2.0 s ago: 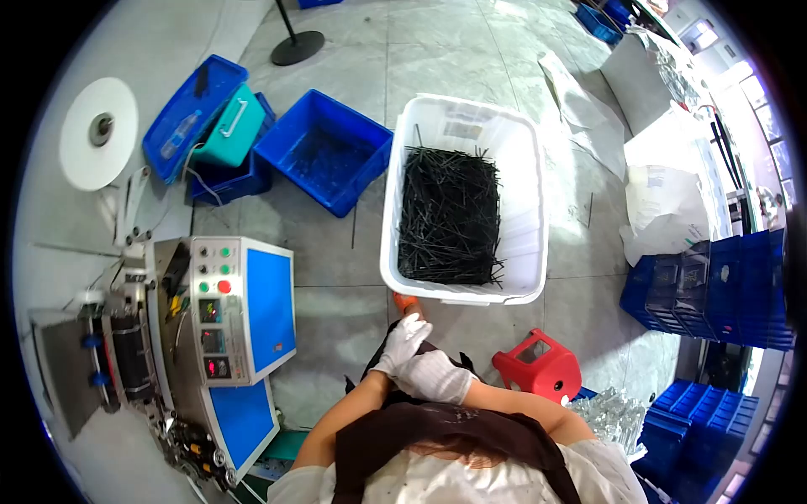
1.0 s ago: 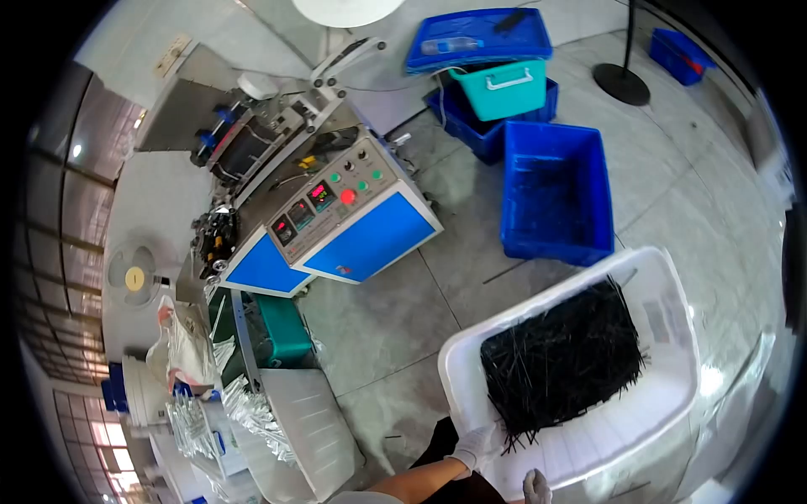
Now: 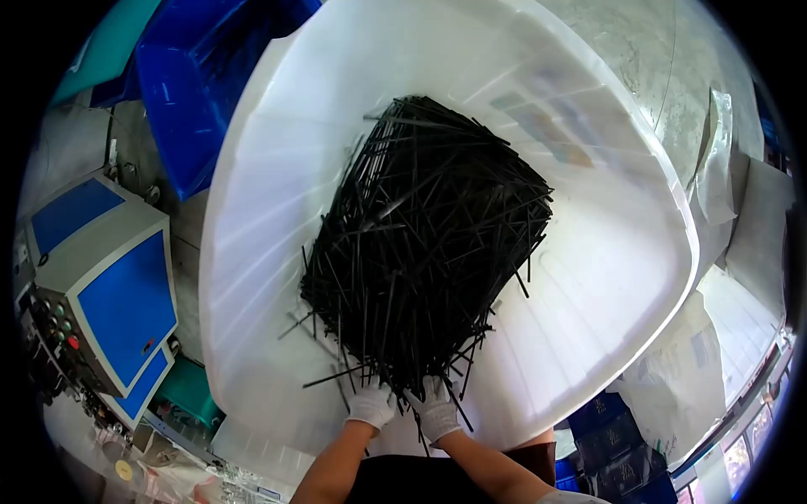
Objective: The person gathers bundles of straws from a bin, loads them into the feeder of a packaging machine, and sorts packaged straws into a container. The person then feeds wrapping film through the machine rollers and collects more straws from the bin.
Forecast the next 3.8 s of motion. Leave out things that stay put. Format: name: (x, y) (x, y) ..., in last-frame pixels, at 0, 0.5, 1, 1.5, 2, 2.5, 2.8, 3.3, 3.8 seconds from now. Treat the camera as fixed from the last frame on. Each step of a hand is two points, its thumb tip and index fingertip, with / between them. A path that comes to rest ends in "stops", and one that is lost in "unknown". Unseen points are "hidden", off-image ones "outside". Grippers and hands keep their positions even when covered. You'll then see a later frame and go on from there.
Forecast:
bundle of black straws: hidden hidden hidden (388, 202) (390, 192) (392, 214) (351, 255) (372, 341) (397, 347)
left hand: (394, 397)/(383, 390) (382, 190)/(347, 183) (390, 195)/(346, 185) (398, 211)/(352, 195) (401, 211)/(391, 203) (408, 278)/(383, 233) (378, 339)/(326, 292) (407, 361)/(396, 331) (401, 379)/(412, 362)
right hand: (426, 416)/(409, 392) (453, 166)/(479, 163) (439, 192)/(467, 193) (416, 206)/(440, 192) (407, 189)/(413, 187) (394, 264)/(393, 243) (344, 326)/(354, 273) (390, 401)/(401, 358) (413, 360)/(420, 325)

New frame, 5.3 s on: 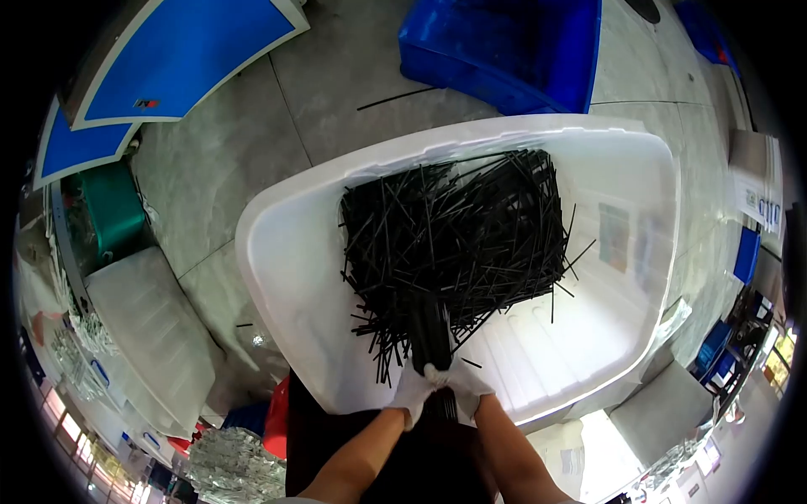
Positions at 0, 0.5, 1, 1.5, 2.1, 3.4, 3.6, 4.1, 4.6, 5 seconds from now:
bundle of black straws: (431, 346) (396, 249) outside hidden hidden hidden hidden hidden hidden hidden
left hand: (439, 371)/(425, 352) (417, 274)/(406, 246) outside unknown
right hand: (423, 372)/(431, 336) (379, 259)/(402, 209) outside unknown

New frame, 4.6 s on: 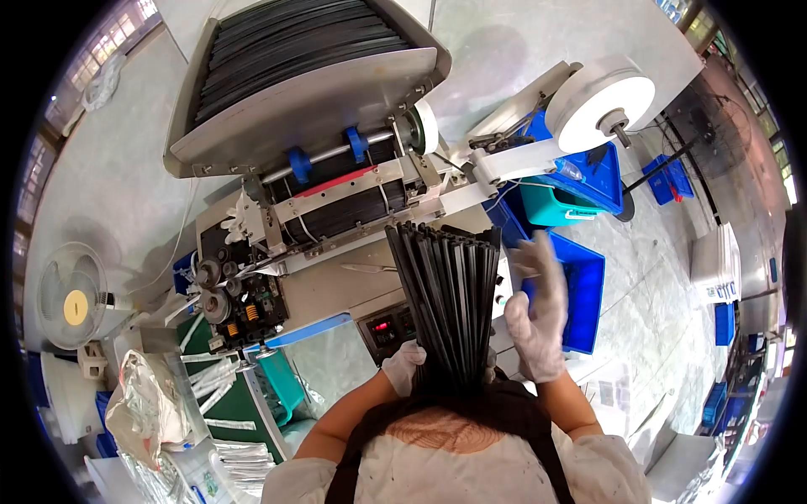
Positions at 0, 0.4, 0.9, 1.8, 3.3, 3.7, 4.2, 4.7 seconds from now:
bundle of black straws: (448, 309) (460, 295) (465, 290) (484, 301) (263, 43) (264, 44) (268, 32) (266, 35)
left hand: (432, 356)/(485, 332) (441, 350)/(459, 334) (436, 359)/(455, 339) (466, 350)/(495, 332) (304, 3)/(276, 44) (336, 48)/(335, 27) (180, 126)/(183, 114) (175, 122)/(180, 105)
right hand: (507, 303)/(544, 238) (444, 319)/(454, 274) (448, 318)/(467, 307) (524, 314)/(550, 268) (242, 51)/(228, 45) (259, 60)/(241, 43) (268, 63)/(233, 19) (232, 71)/(238, 51)

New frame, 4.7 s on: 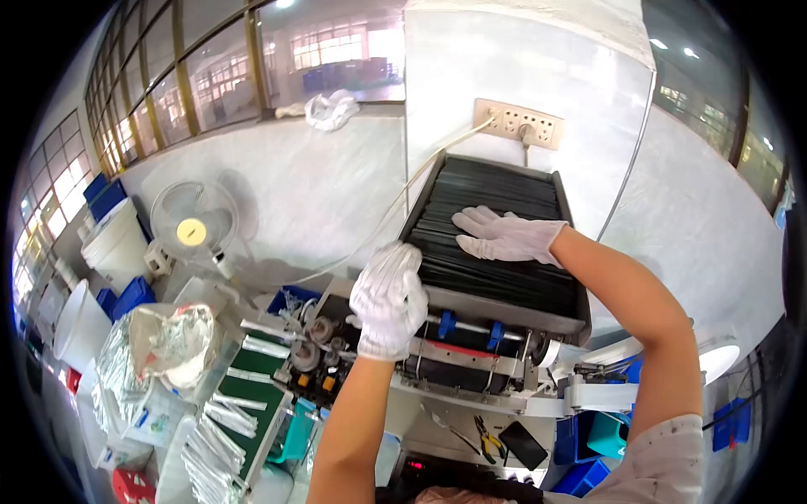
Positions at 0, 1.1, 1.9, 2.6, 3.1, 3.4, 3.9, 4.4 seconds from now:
pile of white wrapped straws: (212, 464) (212, 464) (221, 480) (214, 500) (220, 503) outside (217, 503) outside
left hand: (410, 266)/(416, 252) outside (207, 490)/(210, 499) outside outside outside outside outside
right hand: (458, 249)/(462, 218) (271, 478)/(272, 452) (208, 451)/(206, 430) outside/(192, 501) outside outside outside outside

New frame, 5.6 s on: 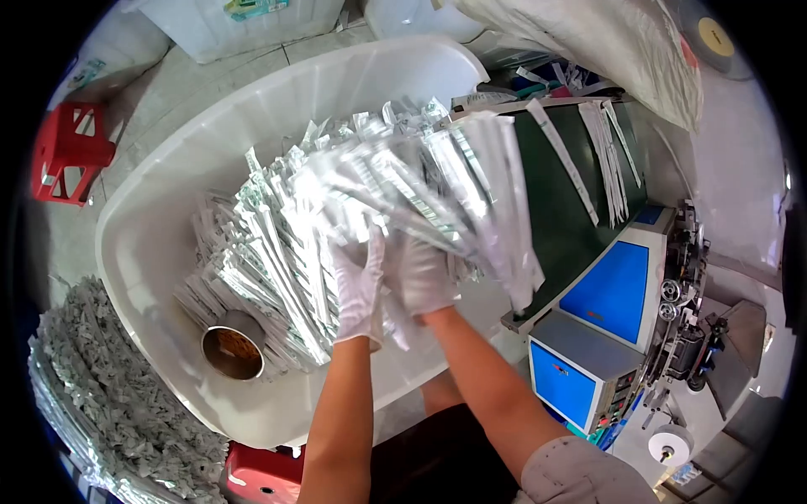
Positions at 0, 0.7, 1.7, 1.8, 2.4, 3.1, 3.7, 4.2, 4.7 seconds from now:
pile of white wrapped straws: (372, 227) (340, 241) (329, 242) (326, 230) (352, 226) (360, 223) (358, 262) (408, 279) (408, 279)
left hand: (381, 237)/(326, 235) (333, 274)/(285, 263) (316, 268)/(254, 281) (315, 267)/(244, 289) (319, 260)/(240, 285) (327, 243)/(255, 268) (303, 228)/(286, 241) (466, 492)/(453, 469) outside
right hand: (381, 247)/(413, 209) (427, 189)/(478, 184) (354, 259)/(383, 214) (333, 280)/(350, 240) (412, 199)/(463, 178) (346, 307)/(383, 255) (377, 217)/(404, 193) (492, 462)/(488, 441) outside/(503, 498)

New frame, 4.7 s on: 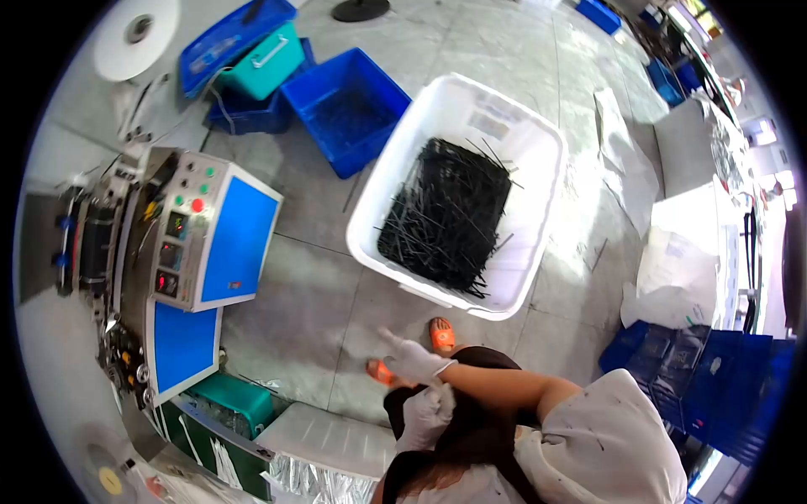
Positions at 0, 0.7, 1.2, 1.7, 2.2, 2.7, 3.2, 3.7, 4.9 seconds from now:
bundle of black straws: hidden hidden (454, 224) (435, 231) (441, 217) (439, 223) (444, 225) (445, 218) (434, 211)
left hand: (437, 400)/(437, 407) (409, 236)/(400, 253) (460, 213)/(438, 211) (399, 232)/(395, 237) (443, 224)/(433, 220) (426, 223)/(412, 232) (432, 237)/(415, 240) (443, 222)/(436, 232) (443, 234)/(454, 231)
right hand: (375, 369)/(370, 339) (496, 213)/(506, 227) (476, 219)/(474, 229) (469, 225)/(472, 237) (463, 216)/(457, 223) (462, 231)/(460, 225) (452, 224)/(452, 224) (456, 220)/(453, 225) (451, 206)/(445, 204)

